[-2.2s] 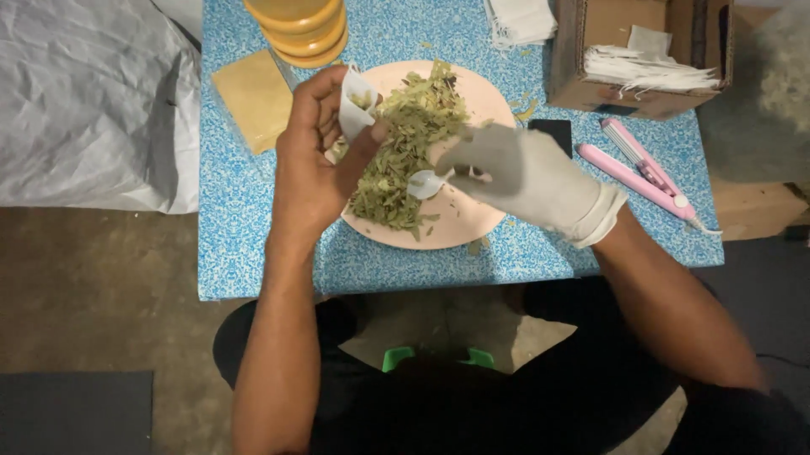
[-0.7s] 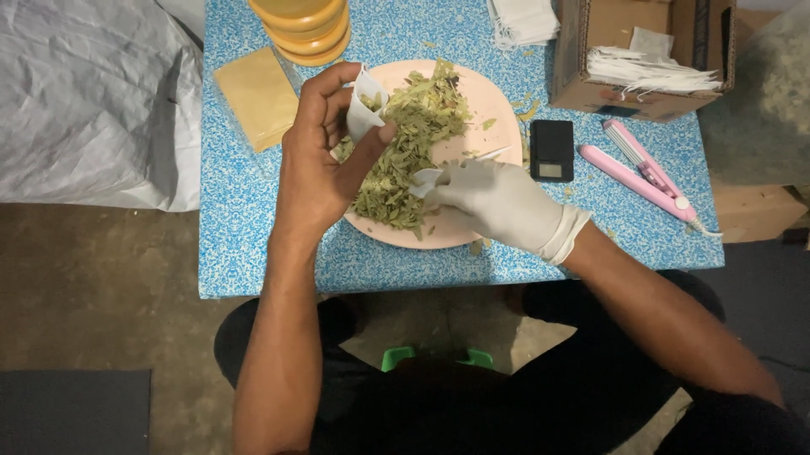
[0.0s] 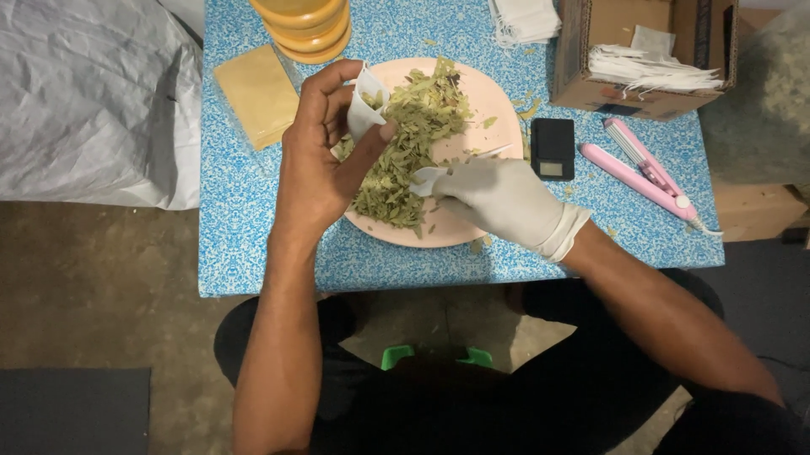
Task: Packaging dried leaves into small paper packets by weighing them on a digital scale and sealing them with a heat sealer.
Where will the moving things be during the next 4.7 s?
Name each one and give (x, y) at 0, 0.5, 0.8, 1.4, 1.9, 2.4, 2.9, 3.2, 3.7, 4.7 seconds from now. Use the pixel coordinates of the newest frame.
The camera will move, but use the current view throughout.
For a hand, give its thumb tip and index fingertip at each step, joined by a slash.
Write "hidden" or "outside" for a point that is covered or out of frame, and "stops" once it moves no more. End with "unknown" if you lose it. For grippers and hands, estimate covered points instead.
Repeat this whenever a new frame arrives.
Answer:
right hand: (446, 192)/(424, 190) (472, 198)/(436, 184) (430, 209)/(435, 206) (452, 194)/(457, 185) (465, 120)/(478, 134) (454, 66)/(461, 77) (462, 73)/(455, 71) (485, 55)/(470, 50) (618, 90)/(582, 84) (590, 159)/(579, 169)

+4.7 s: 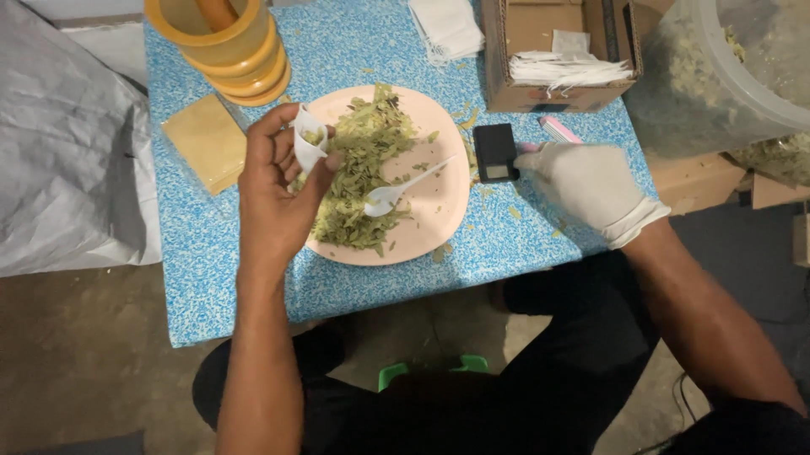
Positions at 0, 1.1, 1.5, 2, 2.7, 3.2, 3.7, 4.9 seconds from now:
white paper packet with leaves: (310, 139) (366, 137) (372, 142) (376, 134) (358, 136) (333, 133) (335, 143) (505, 131)
left hand: (336, 156)/(298, 111) (375, 163)/(343, 110) (357, 153)/(360, 125) (353, 150)/(351, 131) (329, 140)/(340, 123) (299, 135)/(310, 125) (304, 146)/(311, 128) (317, 146)/(325, 121)
right hand: (530, 157)/(524, 167) (398, 138)/(401, 127) (402, 129)/(399, 125) (409, 125)/(394, 93) (493, 109)/(480, 84) (554, 176)/(574, 142) (538, 153)/(540, 115) (518, 130)/(520, 131)

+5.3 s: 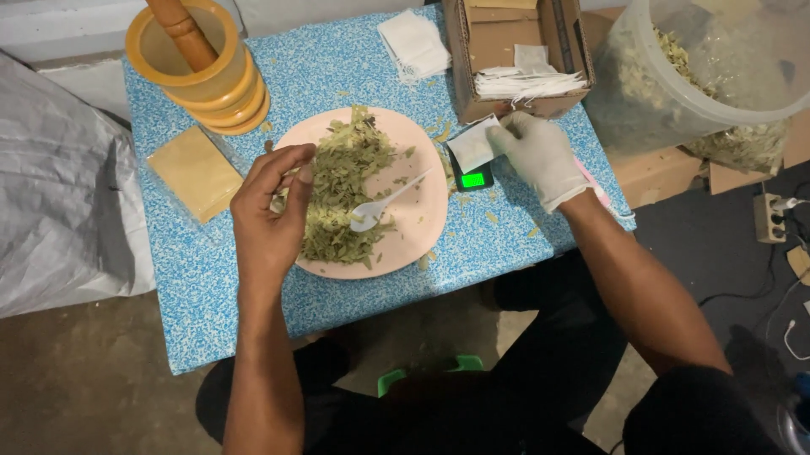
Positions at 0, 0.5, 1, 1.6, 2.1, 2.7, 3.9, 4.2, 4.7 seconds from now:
white paper packet with leaves: (473, 145) (478, 152) (478, 152) (478, 152) (478, 152) (477, 152) (372, 182) (359, 174) (359, 191)
left hand: (302, 168)/(308, 142) (302, 168)/(306, 147) (296, 167)/(316, 154) (292, 164)/(305, 143) (293, 164)/(304, 144) (293, 165)/(306, 144) (394, 212)/(362, 144) (360, 190)/(346, 147) (366, 196)/(364, 164)
right hand: (492, 129)/(500, 138) (550, 87)/(547, 103) (539, 89)/(526, 100) (547, 117)/(543, 132) (511, 148)/(520, 149) (501, 146)/(515, 149) (400, 178)/(365, 117) (389, 162)/(358, 118) (382, 186)/(372, 169)

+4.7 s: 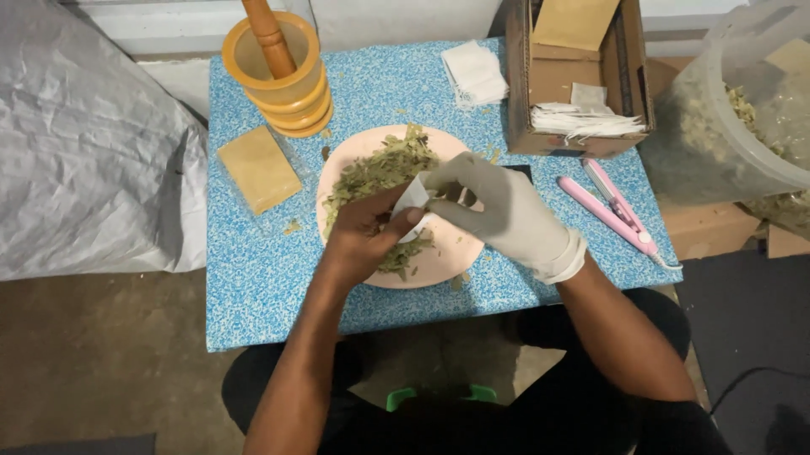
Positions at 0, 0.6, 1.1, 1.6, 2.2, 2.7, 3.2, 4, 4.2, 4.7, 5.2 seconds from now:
white paper packet with leaves: (411, 205) (382, 181) (385, 177) (398, 169) (392, 169) (394, 169) (403, 182) (416, 204) (418, 206) (421, 213) (426, 225)
pink flat-iron heat sealer: (610, 209) (610, 209) (607, 202) (527, 202) (442, 179) (453, 173) (456, 182) (447, 182) (448, 183) (452, 194) (460, 206)
left hand: (418, 211)/(419, 180) (380, 183)/(399, 175) (367, 181)/(402, 172) (400, 188)/(378, 147) (405, 188)/(365, 143) (408, 192)/(355, 139) (392, 183)/(390, 181) (414, 197)/(403, 185) (415, 197)/(408, 185) (385, 191)/(387, 172) (394, 209)/(396, 179)
right hand: (435, 203)/(428, 185) (571, 183)/(605, 168) (596, 219)/(622, 218) (527, 232)/(519, 201) (444, 199)/(454, 169) (451, 198)/(455, 166) (465, 209)/(471, 168) (458, 207)/(457, 175) (458, 203)/(457, 171) (463, 215)/(461, 183) (471, 223)/(461, 190)

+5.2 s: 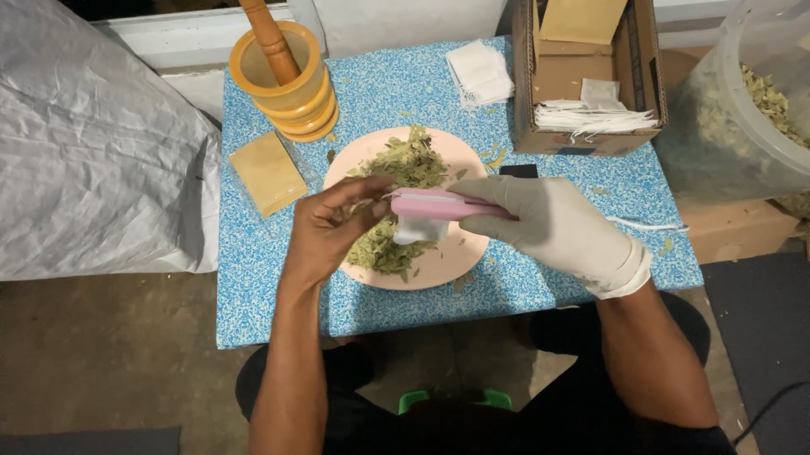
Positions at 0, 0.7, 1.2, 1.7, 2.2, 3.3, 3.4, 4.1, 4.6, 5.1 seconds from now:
white paper packet with leaves: (420, 226) (402, 226) (412, 210) (416, 212) (417, 215) (422, 210) (423, 210) (411, 200) (412, 197) (421, 192)
pink flat-iron heat sealer: (449, 206) (434, 209) (438, 186) (438, 187) (437, 186) (437, 191) (437, 189) (437, 181) (442, 176) (451, 169)
left hand: (387, 210)/(389, 181) (384, 197)/(391, 180) (407, 212)/(399, 161) (412, 205)/(401, 160) (411, 203)/(402, 161) (416, 206)/(403, 168) (417, 204)/(404, 167) (413, 194)/(410, 193) (425, 200)/(420, 182) (431, 210)/(428, 185)
right hand: (462, 223)/(454, 190) (449, 220)/(441, 194) (450, 207)/(445, 168) (453, 207)/(444, 169) (453, 208)/(445, 170) (438, 202)/(440, 185) (439, 199)/(440, 181) (440, 198)/(440, 165) (441, 190)/(443, 169) (450, 178)/(453, 162)

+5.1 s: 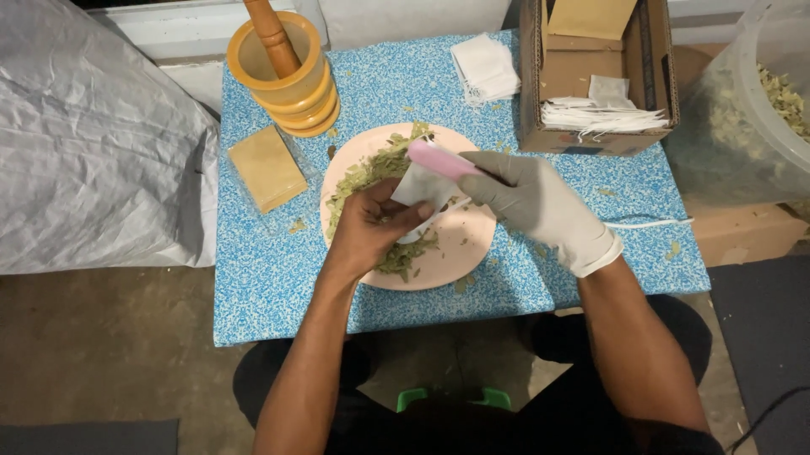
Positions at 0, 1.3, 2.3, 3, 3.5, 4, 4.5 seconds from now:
white paper packet with leaves: (424, 190) (428, 193) (421, 188) (415, 165) stops
pink flat-iron heat sealer: (456, 166) (453, 171) (442, 165) (431, 142) stops
left hand: (434, 208)/(431, 183) (415, 192)/(417, 179) (427, 183)/(421, 192) (410, 150)/(417, 145) (409, 157)/(409, 145) (403, 153)/(407, 147) (404, 158)/(403, 152)
right hand: (454, 176)/(458, 159) (444, 186)/(451, 162) (434, 187)/(440, 150) (435, 161)/(434, 128) (438, 160)/(434, 128) (439, 156)/(433, 127) (436, 165)/(438, 131)

